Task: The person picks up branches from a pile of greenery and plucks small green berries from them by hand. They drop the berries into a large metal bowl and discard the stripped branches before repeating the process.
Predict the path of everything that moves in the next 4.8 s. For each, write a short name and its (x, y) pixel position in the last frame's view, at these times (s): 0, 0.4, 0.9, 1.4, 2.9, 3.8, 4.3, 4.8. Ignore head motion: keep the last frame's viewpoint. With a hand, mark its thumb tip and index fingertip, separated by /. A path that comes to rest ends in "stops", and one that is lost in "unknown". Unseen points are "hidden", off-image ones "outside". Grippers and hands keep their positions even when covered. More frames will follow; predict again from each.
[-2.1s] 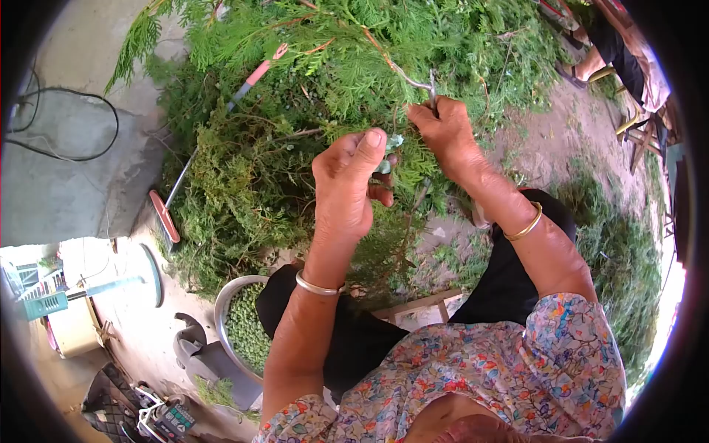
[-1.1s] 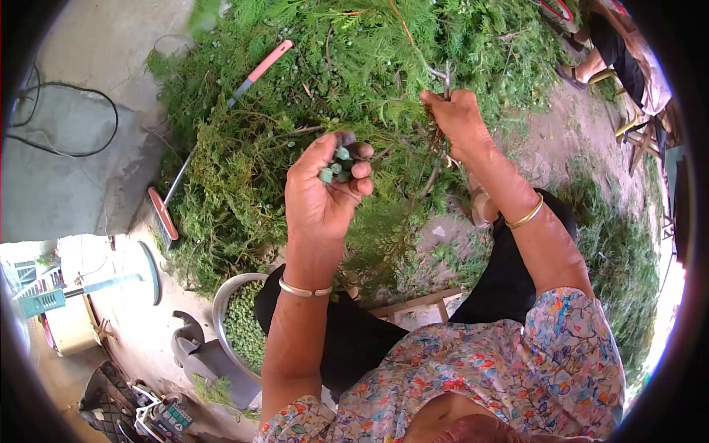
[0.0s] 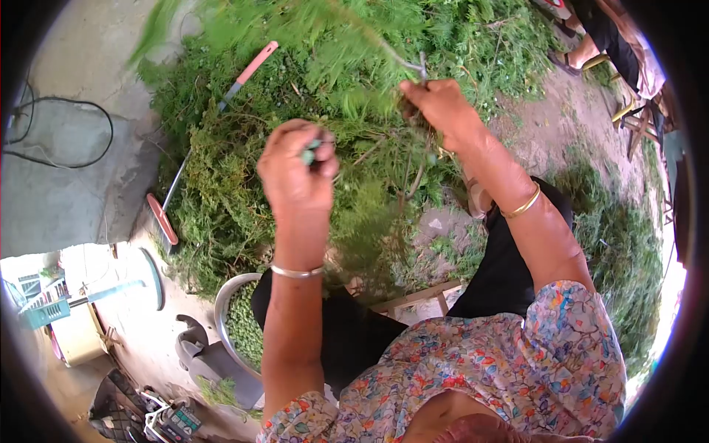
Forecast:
forked cypress branch: (422, 75) (429, 70) (412, 73) (420, 70) (353, 92) (297, 116) (300, 113) (309, 101)
handful of green berries: (312, 153) (353, 187) (407, 183) (389, 197) hidden hidden hidden hidden
left hand: (311, 128)/(308, 124) (347, 151)/(357, 157) (414, 151)/(413, 157) (389, 171)/(406, 172) (365, 105)/(350, 92) (303, 143)/(300, 123) (312, 140)/(307, 115) (367, 162)/(363, 150)
right hand: (393, 90)/(405, 110) (408, 74)/(409, 87) (394, 83)/(393, 101) (401, 77)/(400, 87) (362, 144)/(359, 103) (422, 139)/(395, 170) (397, 154)/(390, 156) (400, 138)/(392, 138)

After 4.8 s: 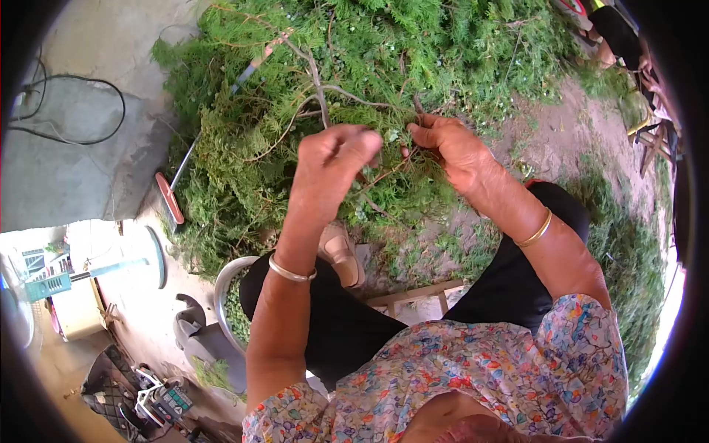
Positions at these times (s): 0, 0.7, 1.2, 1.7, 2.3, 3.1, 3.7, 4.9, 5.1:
forked cypress branch: (318, 84) (330, 75) (358, 60) (343, 64) (353, 63) (358, 63) (379, 60) (320, 83) (314, 89)
handful of green berries: hidden (361, 154) hidden hidden (413, 197) (412, 196) (404, 192) (364, 160) (344, 153)
left hand: (373, 148)/(369, 136) (383, 154)/(377, 145) (362, 167)/(363, 165) (402, 167)/(397, 148) (421, 173)/(416, 186) (427, 160)/(427, 172) (407, 166)/(419, 180) (360, 124)/(366, 134) (340, 123)/(342, 131)
right hand: (409, 126)/(401, 126) (424, 121)/(418, 108) (433, 98)/(428, 92) (424, 112)/(418, 103) (431, 111)/(425, 101) (431, 91)/(422, 90) (455, 75)/(446, 70) (378, 142)/(379, 143) (386, 128)/(384, 130)

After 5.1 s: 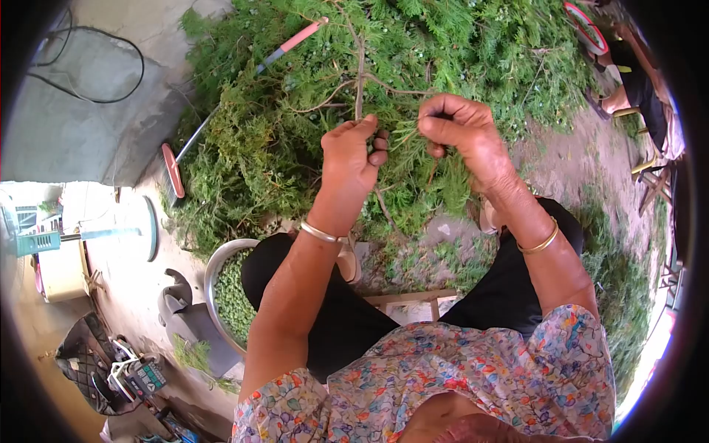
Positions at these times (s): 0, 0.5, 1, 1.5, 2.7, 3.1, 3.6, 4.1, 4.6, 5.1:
forked cypress branch: (361, 75) (369, 79) (343, 93) (332, 105) (472, 84) (491, 68) (497, 61) (447, 61) (442, 73) (436, 70)
handful of green berries: (372, 144) (199, 247) hidden hidden hidden hidden hidden hidden hidden hidden
left hand: (373, 114)/(373, 123) (180, 233)/(187, 233) (203, 259)/(204, 252) (304, 113)/(309, 127) (443, 154)/(434, 137) (304, 121)/(283, 111) (386, 182)/(368, 174) (385, 140)/(362, 153) (426, 141)/(431, 131) (383, 115)/(388, 120)
right hand: (423, 124)/(420, 126) (443, 117)/(442, 123) (422, 164)/(427, 168) (427, 222)/(428, 216) (450, 92)/(449, 98) (468, 64)/(468, 78) (481, 58)/(488, 77) (508, 47)/(517, 38) (430, 125)/(439, 138) (437, 111)/(442, 115)

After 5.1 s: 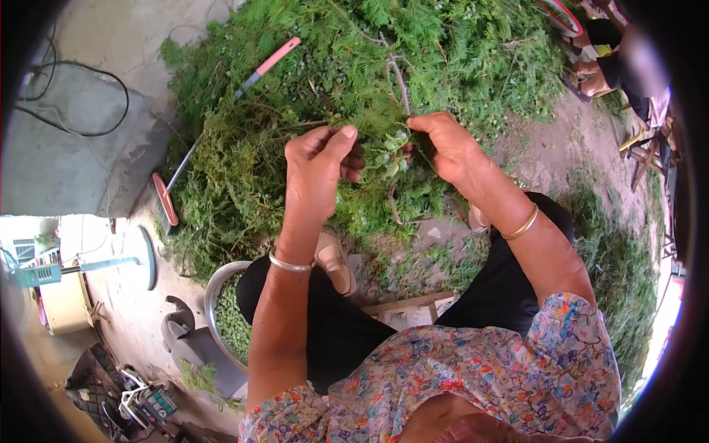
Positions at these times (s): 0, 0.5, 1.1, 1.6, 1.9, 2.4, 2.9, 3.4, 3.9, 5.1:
handful of green berries: hidden (376, 177) (377, 172) (378, 168) (377, 169) (376, 170) (375, 172) (380, 157) (374, 176) (393, 184)
left hand: (350, 132)/(357, 136) (391, 141)/(393, 153) (388, 147)/(390, 148) (375, 131)/(384, 140) (407, 154)/(401, 148) (403, 152)/(397, 153) (381, 147)/(387, 141) (408, 154)/(401, 153) (375, 147)/(383, 152) (398, 170)/(410, 159)
right hand: (406, 121)/(411, 124) (401, 123)/(411, 131) (400, 128)/(408, 131) (406, 121)/(412, 129) (414, 118)/(420, 126) (402, 115)/(412, 118) (413, 103)/(417, 105) (413, 113)/(416, 116) (421, 99)/(423, 102) (414, 112)/(414, 110)

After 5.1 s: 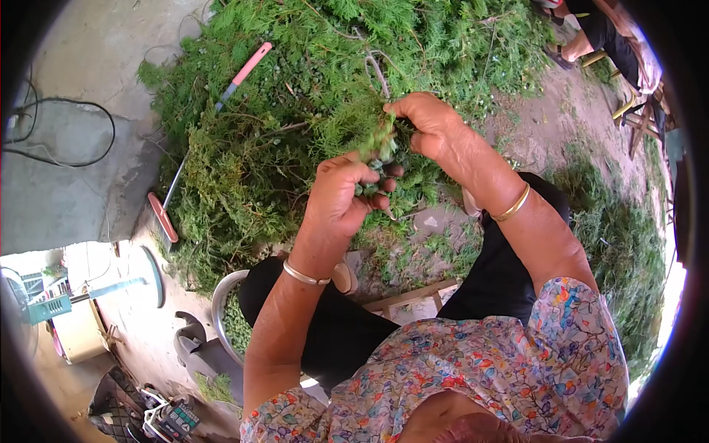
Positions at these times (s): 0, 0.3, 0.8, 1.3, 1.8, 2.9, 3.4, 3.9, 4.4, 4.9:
forked cypress branch: (381, 78) (385, 74) (385, 78) (381, 70) (382, 78) (387, 72) (402, 66) (388, 84) (399, 92) (413, 90)
handful of green berries: (370, 183) (373, 184) (376, 179) (369, 186) (387, 180) (405, 183) (398, 193) (219, 295) hidden hidden
left hand: (372, 168)/(385, 154) (388, 158)/(391, 152) (373, 142)/(387, 155) (377, 161)/(378, 156) (387, 134)/(399, 157) (405, 145)/(420, 158) (397, 158)/(422, 170) (207, 281)/(216, 277) (227, 259)/(221, 248) (363, 216)/(358, 215)
right hand: (385, 104)/(386, 103) (390, 102)/(390, 102) (383, 109)/(384, 109) (400, 88)/(390, 91) (391, 104)/(383, 105) (397, 100)/(394, 97) (418, 72)/(410, 73) (416, 87)/(414, 90) (424, 91)/(414, 102) (440, 93)/(445, 107)

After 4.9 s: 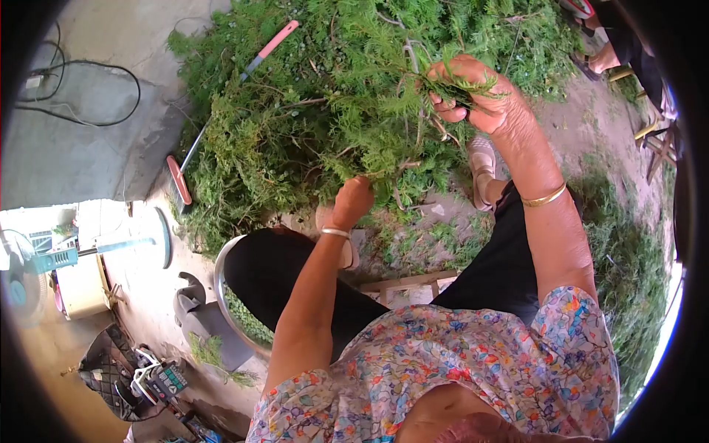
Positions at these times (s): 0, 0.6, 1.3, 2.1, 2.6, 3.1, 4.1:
forked cypress branch: (414, 64) (423, 88) (508, 123) (505, 131) (438, 108) (403, 145) (511, 163)
handful of green berries: hidden hidden (433, 266) (442, 292) (416, 293) (385, 306) (320, 327)
left hand: (370, 191)/(365, 190) (409, 153)/(400, 137) (449, 242)/(447, 239) (446, 269)/(454, 266) (416, 275)/(426, 273) (400, 279)/(420, 264) (304, 311)/(315, 309)
right hand: (439, 69)/(445, 83) (445, 161)/(435, 163) (454, 206)/(451, 211) (439, 205)/(450, 212) (403, 213)/(426, 186) (405, 236)/(404, 231) (467, 215)/(473, 232)

